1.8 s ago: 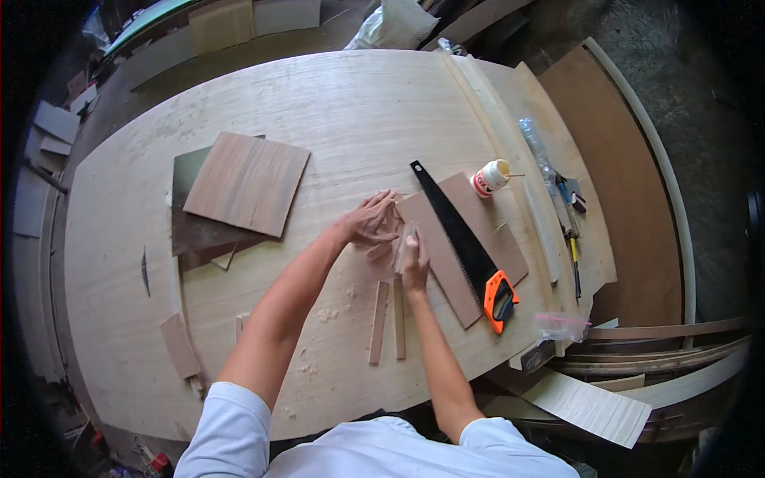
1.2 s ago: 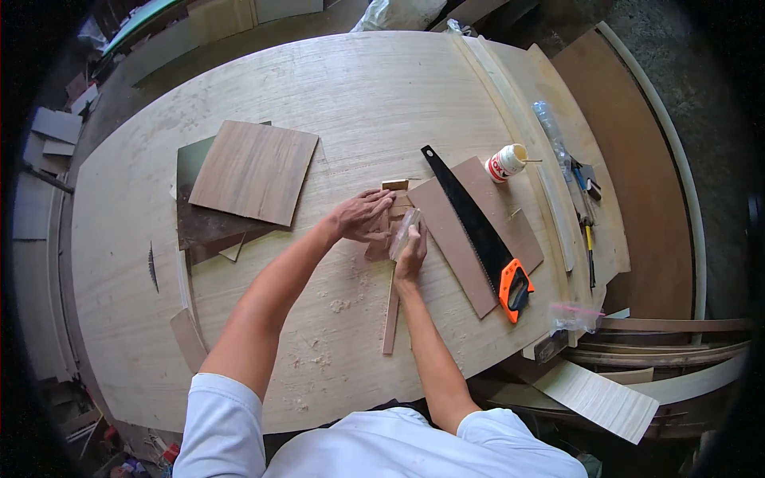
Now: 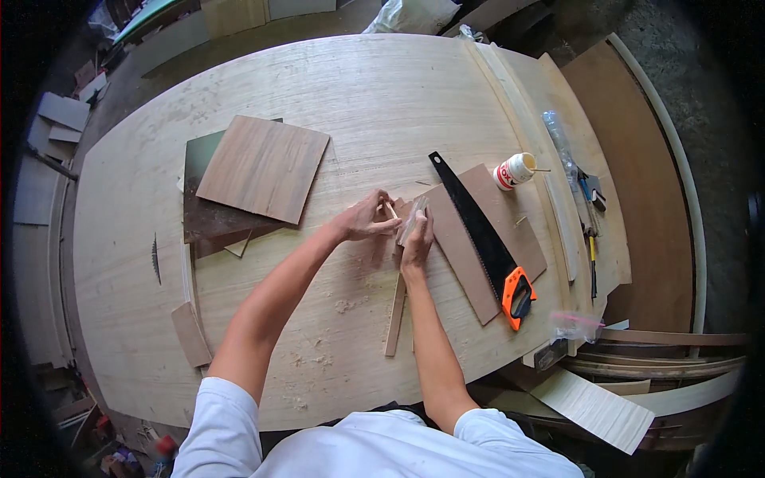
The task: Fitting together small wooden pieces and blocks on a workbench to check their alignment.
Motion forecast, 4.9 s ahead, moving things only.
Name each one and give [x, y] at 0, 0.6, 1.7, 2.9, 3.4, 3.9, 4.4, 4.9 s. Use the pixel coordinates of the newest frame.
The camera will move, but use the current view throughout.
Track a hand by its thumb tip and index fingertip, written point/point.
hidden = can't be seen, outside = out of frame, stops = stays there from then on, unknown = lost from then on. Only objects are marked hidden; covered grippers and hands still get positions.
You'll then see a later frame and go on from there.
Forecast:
wooden sanding block: [412, 221] [402, 248] [328, 373] [333, 376] [328, 377] [327, 371] [316, 371] [315, 371]
small wooden piece: [391, 213] [295, 263] [302, 362] [307, 360] [304, 367] [304, 367] [291, 367] [289, 369]
left hand: [400, 225]/[389, 201] [312, 273]/[287, 249] [313, 372]/[304, 355] [317, 373]/[312, 358] [304, 374]/[296, 365] [305, 372]/[297, 365] [295, 373]/[286, 365] [293, 372]/[283, 366]
right hand: [422, 213]/[421, 202] [411, 230]/[414, 220] [327, 366]/[320, 335] [331, 369]/[323, 337] [321, 375]/[314, 341] [320, 370]/[313, 335] [308, 371]/[302, 340] [310, 371]/[303, 340]

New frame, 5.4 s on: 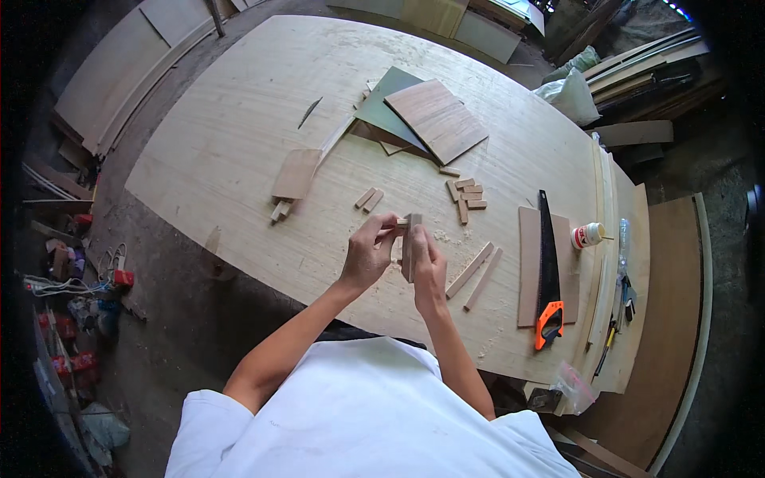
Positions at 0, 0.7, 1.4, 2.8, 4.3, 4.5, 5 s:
wooden sanding block: [411, 246] [407, 249] [388, 235] [393, 242] [393, 239] [396, 237] [397, 244]
small wooden piece: [398, 225] [398, 222] [371, 220] [375, 223] [376, 209] [382, 203] [386, 203]
left hand: [395, 229]/[398, 216] [393, 228]/[397, 215] [369, 227]/[370, 215] [379, 229]/[379, 216] [379, 217]/[377, 204] [382, 212]/[380, 200] [380, 209]/[374, 195]
right hand: [420, 231]/[418, 218] [414, 232]/[411, 220] [390, 220]/[387, 207] [397, 229]/[400, 210] [396, 223]/[398, 208] [399, 219]/[402, 204] [402, 229]/[404, 217]

